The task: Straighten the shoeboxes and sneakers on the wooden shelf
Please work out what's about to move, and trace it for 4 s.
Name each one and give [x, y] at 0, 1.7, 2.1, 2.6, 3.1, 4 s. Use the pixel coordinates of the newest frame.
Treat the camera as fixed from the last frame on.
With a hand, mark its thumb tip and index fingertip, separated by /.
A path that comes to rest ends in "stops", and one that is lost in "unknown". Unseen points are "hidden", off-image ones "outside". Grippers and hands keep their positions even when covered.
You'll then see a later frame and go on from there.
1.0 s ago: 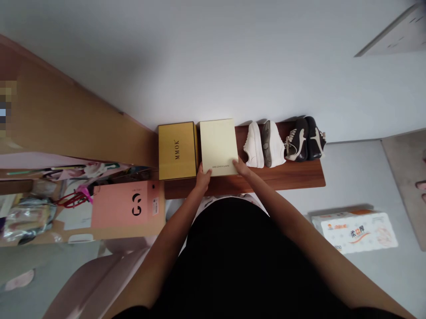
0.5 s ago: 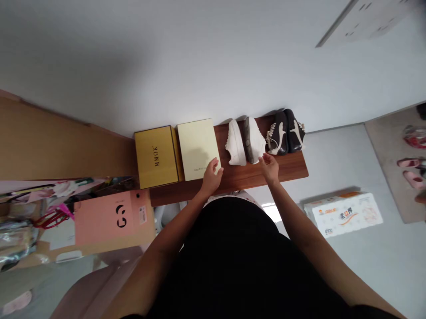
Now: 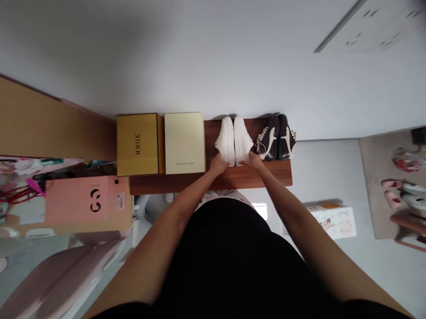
gold MMOK shoebox: [138, 144] [138, 144] [138, 144] [138, 144] [138, 144] [125, 149]
black sneaker with cream laces: [268, 139] [268, 138] [263, 137] stops
left hand: [230, 165]/[225, 157] [265, 163]/[262, 153] [265, 159]/[266, 155] [266, 154]/[268, 153] [208, 173]/[206, 182] [115, 173]/[114, 170]
right hand: [237, 162]/[245, 159] [277, 157]/[285, 154] [278, 159]/[280, 157] [276, 155]/[277, 151] [251, 171]/[252, 169] [187, 169]/[199, 167]

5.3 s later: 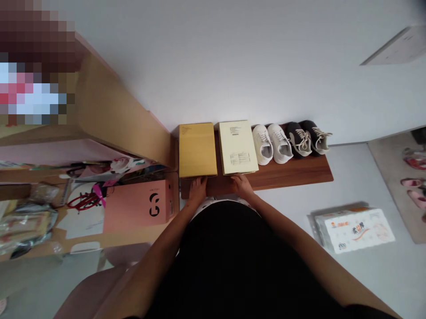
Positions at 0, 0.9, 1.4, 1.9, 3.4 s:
white sneaker: [263, 144] [268, 139] [271, 136] [265, 141] [270, 139]
white sneaker: [280, 144] [281, 138] [289, 144] [285, 146] [287, 141]
right hand: [236, 183]/[230, 179] [280, 152]/[278, 154] [299, 152]/[292, 159] [296, 158]/[292, 159] [334, 154]/[332, 154]

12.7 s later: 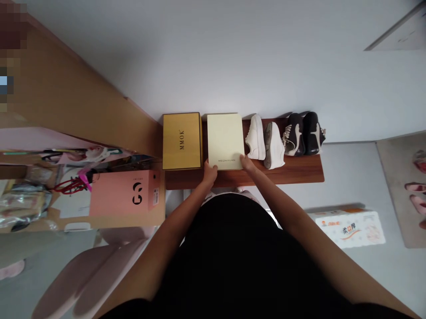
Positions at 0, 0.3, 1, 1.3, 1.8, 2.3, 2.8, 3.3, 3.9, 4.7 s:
white sneaker: [274, 146] [274, 146] [274, 145] [272, 143] [277, 134] [272, 133] [271, 134] stops
left hand: [216, 167]/[210, 159] [216, 164]/[210, 155] [261, 160]/[249, 146] [264, 159]/[254, 150] [270, 153]/[267, 148] [264, 150]/[263, 150] [262, 153]/[260, 150] [302, 157]/[292, 149] [301, 147]/[301, 146] [281, 152]/[282, 154]

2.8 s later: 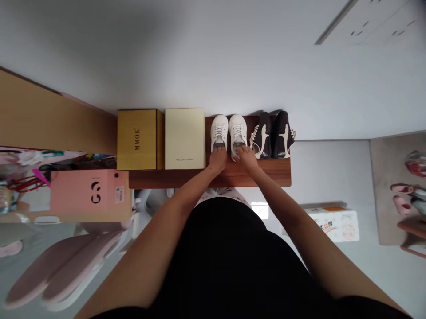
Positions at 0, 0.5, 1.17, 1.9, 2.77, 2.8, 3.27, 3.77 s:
gold MMOK shoebox: [138, 139] [138, 139] [138, 139] [138, 139] [137, 141] [136, 143] [119, 146] [144, 142]
cream shoebox: [185, 138] [185, 138] [185, 138] [185, 138] [186, 140] [186, 141] [187, 148] [193, 144]
left hand: [226, 156]/[225, 152] [267, 162]/[260, 152] [266, 152]/[268, 150] [238, 159]/[240, 160] [132, 165]/[134, 164] [130, 165]/[133, 164] [137, 180]/[140, 177] [150, 178]/[159, 173]
right hand: [235, 157]/[236, 153] [273, 155]/[282, 155] [277, 157]/[278, 153] [265, 162]/[266, 158] [185, 161]/[190, 163] [186, 161]/[191, 161] [169, 179]/[173, 175] [186, 178]/[183, 176]

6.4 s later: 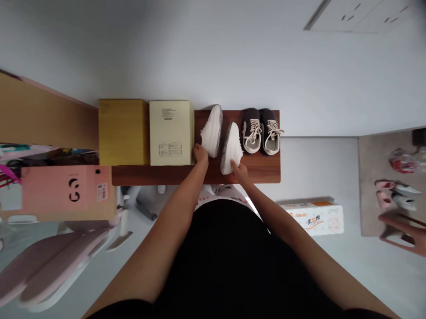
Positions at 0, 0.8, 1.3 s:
left hand: [197, 146]/[204, 147] [259, 148]/[260, 149] [251, 140]/[254, 143]
right hand: [231, 160]/[233, 172] [268, 146]/[269, 146] [279, 140]/[278, 150]

